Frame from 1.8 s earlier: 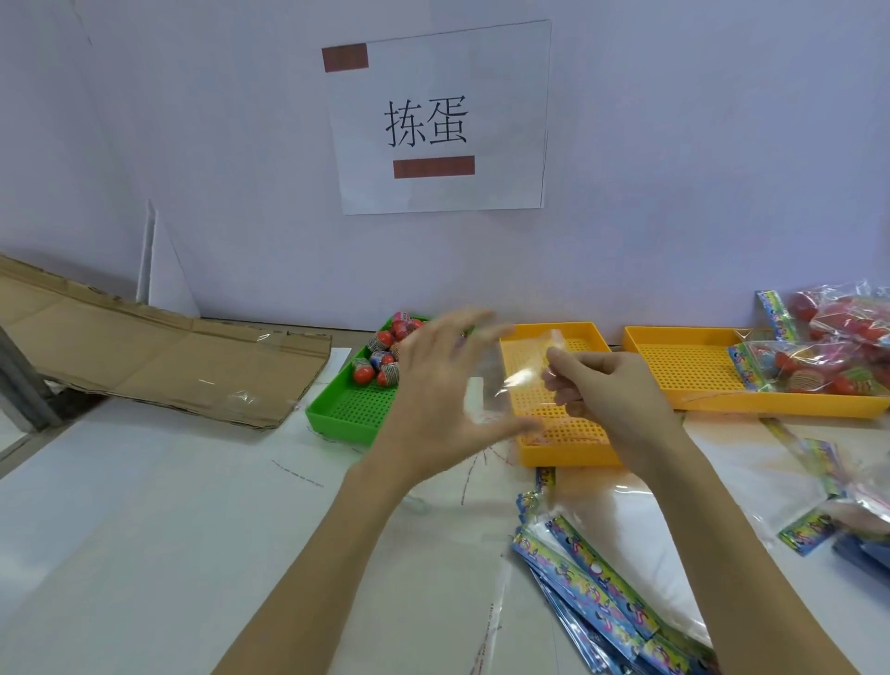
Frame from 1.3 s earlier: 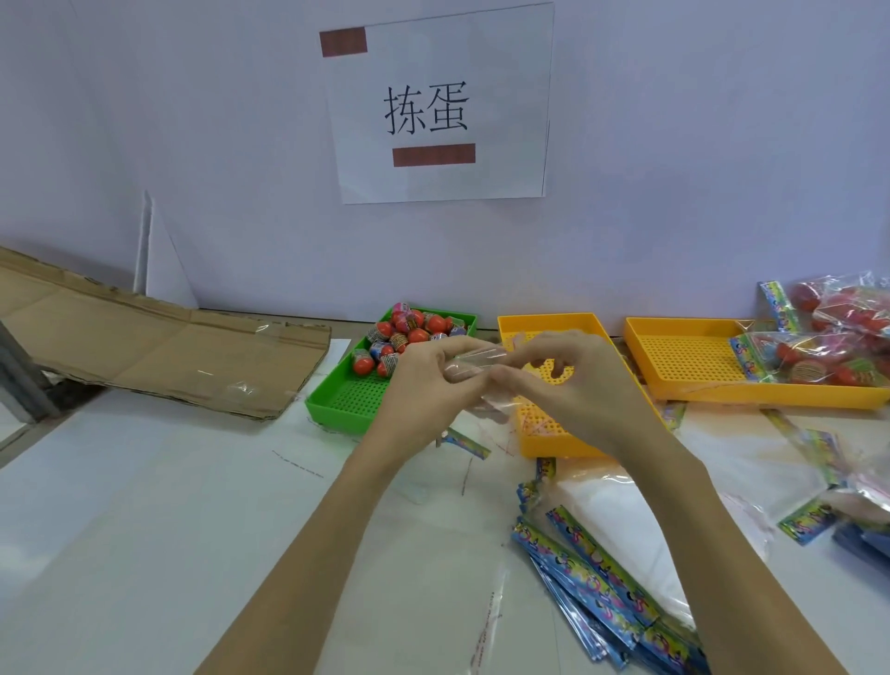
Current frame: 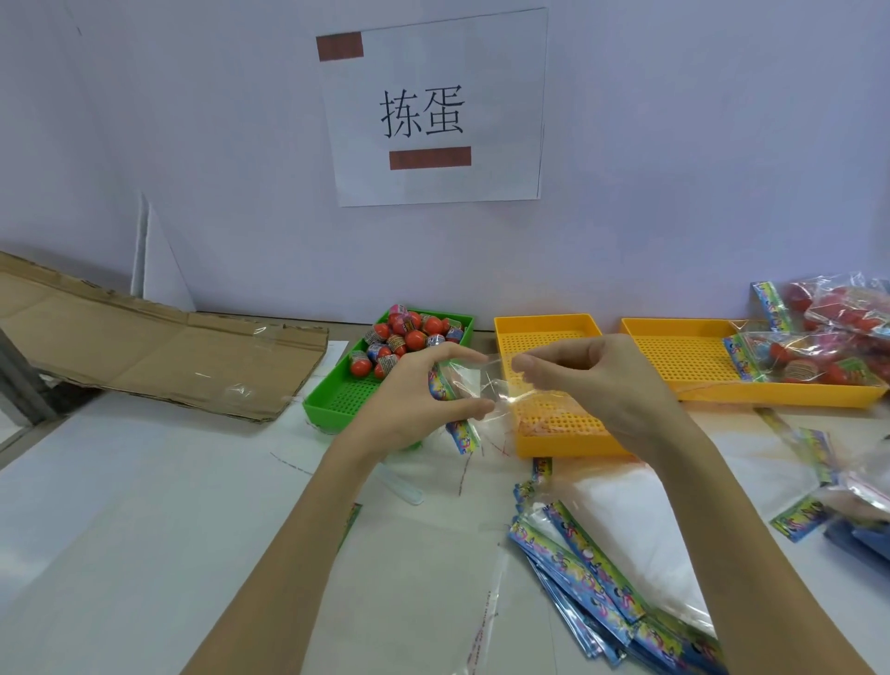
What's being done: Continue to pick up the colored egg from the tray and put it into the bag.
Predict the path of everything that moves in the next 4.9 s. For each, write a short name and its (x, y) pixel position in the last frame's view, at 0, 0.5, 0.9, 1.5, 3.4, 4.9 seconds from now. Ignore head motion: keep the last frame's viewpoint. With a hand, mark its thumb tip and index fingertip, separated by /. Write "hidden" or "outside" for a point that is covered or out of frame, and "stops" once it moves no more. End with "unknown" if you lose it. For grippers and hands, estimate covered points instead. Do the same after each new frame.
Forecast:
clear plastic bag with colorful header: (484, 395) (481, 391) (475, 386) (481, 383) (468, 418) (466, 438)
red egg with green wrapper: hidden hidden hidden hidden (372, 286) (475, 370)
left hand: (495, 403)/(488, 357) (491, 402)/(487, 355) (491, 405)/(490, 370) (492, 396)/(495, 355) (454, 393)/(454, 386) (493, 386)/(495, 360)
right hand: (521, 354)/(518, 358) (523, 358)/(523, 362) (517, 366)/(501, 379) (514, 353)/(497, 364) (366, 291)/(364, 275) (480, 363)/(482, 350)

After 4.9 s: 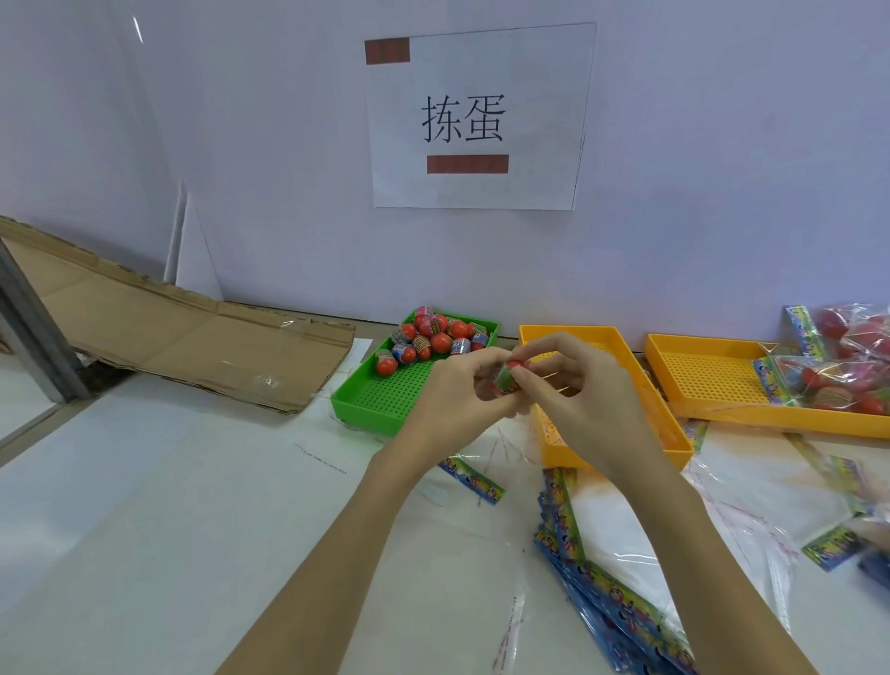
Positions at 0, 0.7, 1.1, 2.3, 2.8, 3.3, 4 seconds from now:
clear plastic bag with colorful header: (494, 443) (485, 447) (485, 446) (538, 371) (536, 398) (534, 426) (529, 415)
red egg with green wrapper: (509, 376) (499, 385) hidden hidden hidden (518, 422) hidden
red egg with green wrapper: (385, 363) (385, 363) (385, 363) (384, 363) (387, 337) (566, 333) (552, 387)
left hand: (523, 393)/(526, 367) (529, 400)/(531, 361) (502, 407)/(523, 366) (520, 417)/(516, 381) unknown
right hand: (515, 369)/(517, 356) (512, 376)/(514, 368) (485, 393)/(480, 400) (390, 359)/(389, 354) (375, 341)/(387, 332) (567, 336)/(565, 311) (556, 373)/(549, 374)

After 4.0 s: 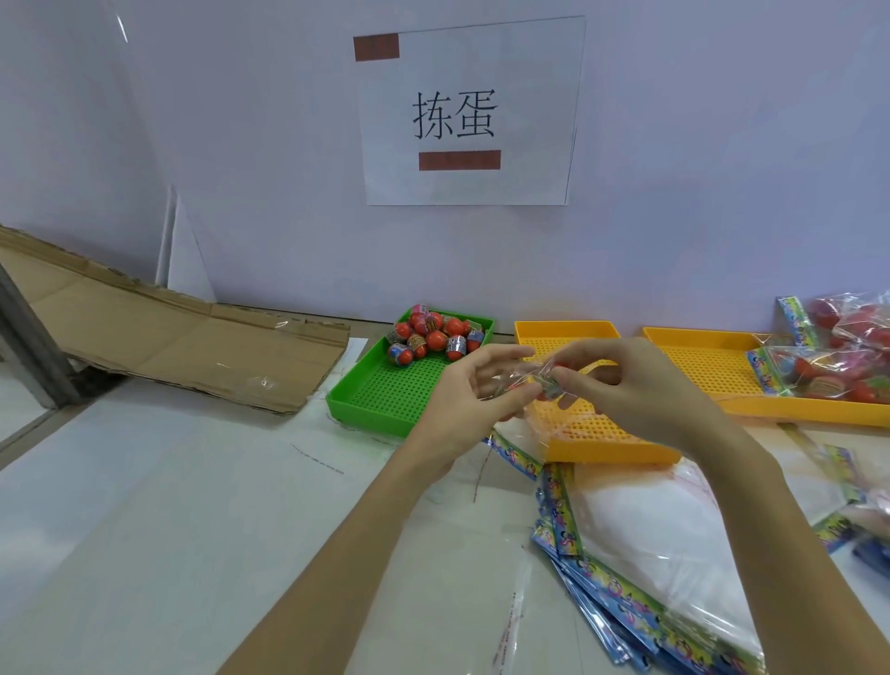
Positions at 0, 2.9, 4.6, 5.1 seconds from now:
clear plastic bag with colorful header: (526, 411) (513, 405) (518, 437) (516, 430)
red egg with green wrapper: hidden (510, 387) (522, 429) (522, 428)
red egg with green wrapper: (548, 383) (488, 390) hidden hidden
left hand: (535, 386)/(530, 352) (537, 384)/(519, 383) (497, 399)/(506, 392) unknown
right hand: (552, 368)/(545, 369) (570, 318)/(561, 295) (451, 321)/(432, 317) (459, 342)/(450, 317)

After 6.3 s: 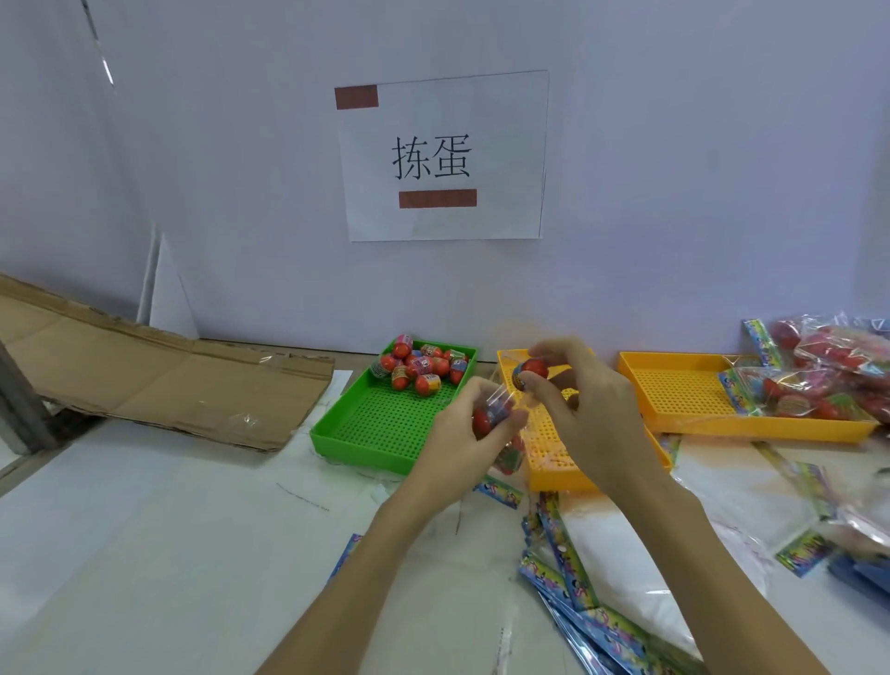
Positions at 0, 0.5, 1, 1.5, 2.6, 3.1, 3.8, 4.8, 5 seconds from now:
clear plastic bag with colorful header: (503, 440) (503, 437) (501, 427) (502, 433) (507, 433) (509, 438) (511, 476) (473, 447) (473, 445)
red egg with green wrapper: (510, 455) (509, 455) (503, 451) (508, 452) (529, 451) (532, 462) (513, 495) (487, 464) (485, 464)
red egg with green wrapper: hidden hidden hidden hidden (499, 452) (503, 461) (491, 475) (459, 459) (458, 461)
red egg with blue wrapper: (489, 415) (489, 416) (484, 414) (479, 409) (486, 419) (493, 426) (506, 451) (461, 429) (461, 430)
red egg with blue wrapper: (531, 373) (524, 388) (521, 401) (518, 406) (517, 409) (527, 414) (535, 462) (495, 425) (492, 423)
left hand: (523, 413)/(509, 405) (528, 415)/(501, 401) (532, 418)/(512, 396) (522, 404)/(515, 389) (477, 379)/(493, 380) (493, 378)/(495, 373) (506, 393)/(523, 402) (439, 384)/(463, 385) (438, 386)/(460, 386)
right hand: (528, 371)/(533, 353) (526, 389)/(513, 376) (529, 394)/(515, 385) (517, 418)/(505, 380) (529, 379)/(521, 389) (527, 379)/(543, 368) (522, 391)/(518, 382) (638, 384)/(633, 392) (632, 411)/(630, 411)

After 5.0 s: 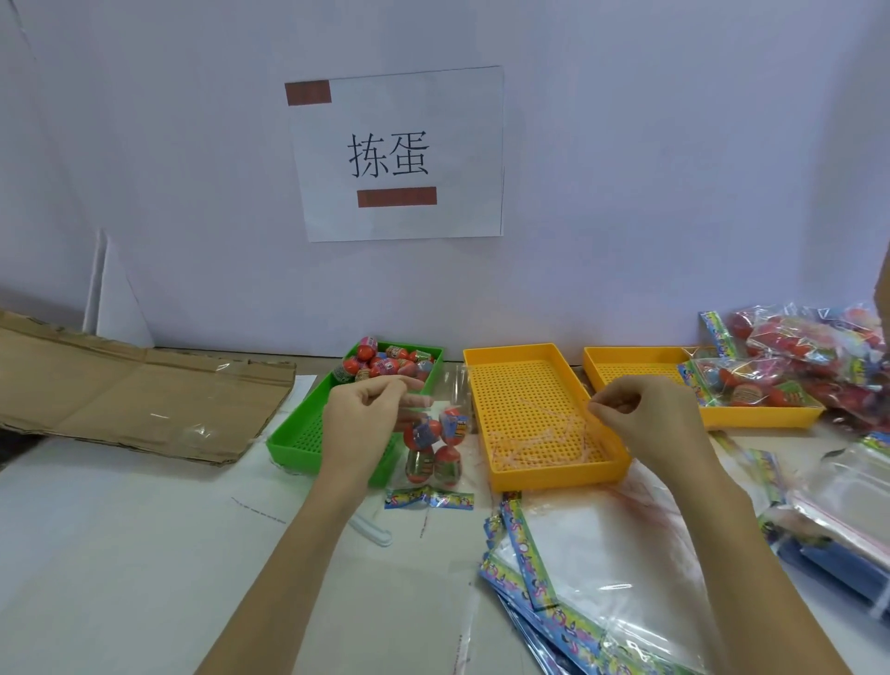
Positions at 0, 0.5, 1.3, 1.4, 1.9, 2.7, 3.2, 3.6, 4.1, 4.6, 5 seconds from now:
clear plastic bag with colorful header: (434, 448) (439, 451) (456, 450) (453, 450) (456, 464) (458, 499) (447, 463) (439, 437) (456, 428) (466, 429) (464, 438)
red egg with green wrapper: (446, 466) (453, 467) (471, 468) (466, 471) (467, 486) (463, 520) (455, 492) (452, 462) (468, 452) (484, 447) (483, 456)
red egg with green wrapper: (419, 465) (424, 465) (443, 463) (438, 464) (439, 474) (437, 504) (428, 483) (423, 462) (440, 452) (453, 448) (450, 457)
red egg with blue wrapper: (421, 433) (426, 434) (443, 429) (442, 433) (446, 440) (453, 462) (440, 439) (428, 417) (440, 410) (447, 410) (444, 417)
red egg with blue wrapper: (453, 425) (460, 427) (479, 425) (475, 431) (480, 442) (493, 477) (471, 443) (460, 411) (469, 404) (474, 406) (475, 412)
thin clear adhesive backing strip: hidden hidden hidden hidden hidden (478, 451) (515, 387) (605, 415) hidden hidden hidden
left hand: (397, 389)/(419, 388) (405, 385)/(429, 387) (440, 394)/(446, 386) (439, 400)/(447, 391) (451, 407)/(467, 397) (486, 497)/(494, 411) (471, 463)/(471, 396) (459, 434)/(447, 382) (474, 426)/(457, 373) (433, 382)/(444, 380) (431, 386)/(438, 378)
right hand: (592, 406)/(591, 406) (644, 373)/(615, 368) (484, 390)/(488, 377) (493, 377)/(512, 352) (489, 402)/(468, 402) (471, 454)/(473, 454) (537, 380)/(541, 388) (608, 414)/(624, 433) (479, 387)/(475, 385) (499, 377)/(487, 380) (499, 383)/(491, 379)

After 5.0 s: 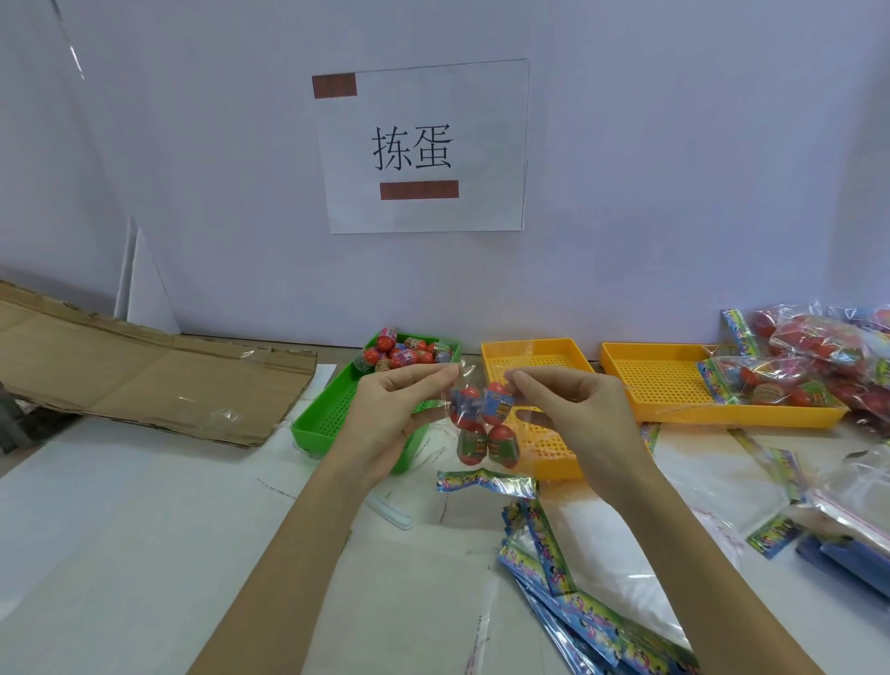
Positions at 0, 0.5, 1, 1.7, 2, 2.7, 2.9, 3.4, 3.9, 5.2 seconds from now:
clear plastic bag with colorful header: (485, 427) (478, 434) (482, 437) (477, 436) (478, 436) (477, 434) (482, 446) (466, 406) (466, 384) (491, 368)
red egg with green wrapper: (503, 445) (496, 453) (501, 455) (494, 453) (496, 452) (495, 451) (502, 463) (488, 404) (478, 376) (479, 357)
red egg with green wrapper: (471, 445) (464, 451) (468, 454) (462, 450) (464, 450) (464, 450) (473, 466) (474, 426) (474, 404) (508, 347)
red egg with blue wrapper: (466, 406) (461, 411) (464, 413) (460, 413) (462, 412) (459, 413) (457, 432) (436, 413) (434, 403) (484, 394)
red egg with blue wrapper: (496, 402) (491, 408) (495, 410) (491, 412) (492, 412) (490, 409) (480, 424) (451, 386) (443, 374) (512, 389)
left hand: (454, 376)/(460, 369) (447, 377)/(448, 370) (441, 384)/(444, 366) (436, 380)/(440, 368) (430, 379)/(441, 369) (443, 384)/(443, 366) (468, 390)/(470, 373) (442, 359)/(441, 358) (421, 343)/(428, 351) (458, 348)/(444, 333)
right hand: (521, 375)/(512, 371) (524, 374)/(508, 378) (527, 378)/(517, 366) (530, 382)/(516, 378) (533, 381)/(518, 378) (512, 384)/(516, 366) (495, 397)/(496, 370) (495, 382)/(485, 386) (490, 389)/(485, 388) (512, 370)/(498, 370)

